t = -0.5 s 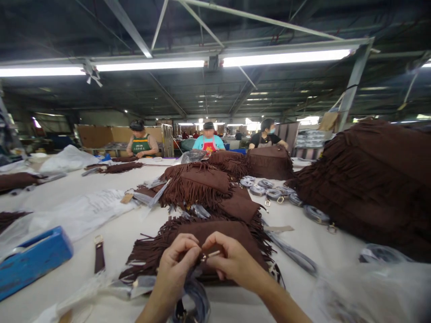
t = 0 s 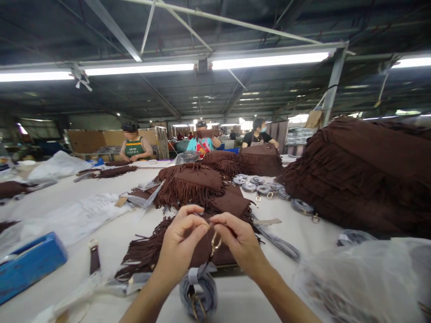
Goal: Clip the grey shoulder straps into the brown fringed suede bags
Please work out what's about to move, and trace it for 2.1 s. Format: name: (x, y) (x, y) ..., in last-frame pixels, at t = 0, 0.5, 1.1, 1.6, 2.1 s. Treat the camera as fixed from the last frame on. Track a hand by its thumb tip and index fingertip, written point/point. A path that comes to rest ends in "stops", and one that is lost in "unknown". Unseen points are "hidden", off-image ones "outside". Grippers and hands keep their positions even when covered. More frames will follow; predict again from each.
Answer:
coiled grey shoulder strap with gold clasps: (199, 292) (269, 292) (243, 288) (230, 289) (224, 294)
left hand: (204, 225)/(208, 233) (201, 274)/(207, 250) (192, 229)/(185, 239) (186, 227)/(181, 236) (218, 259)/(227, 263)
right hand: (214, 226)/(209, 229) (242, 229)/(239, 224) (233, 264)/(231, 268) (226, 262)/(230, 271) (230, 261)/(233, 268)

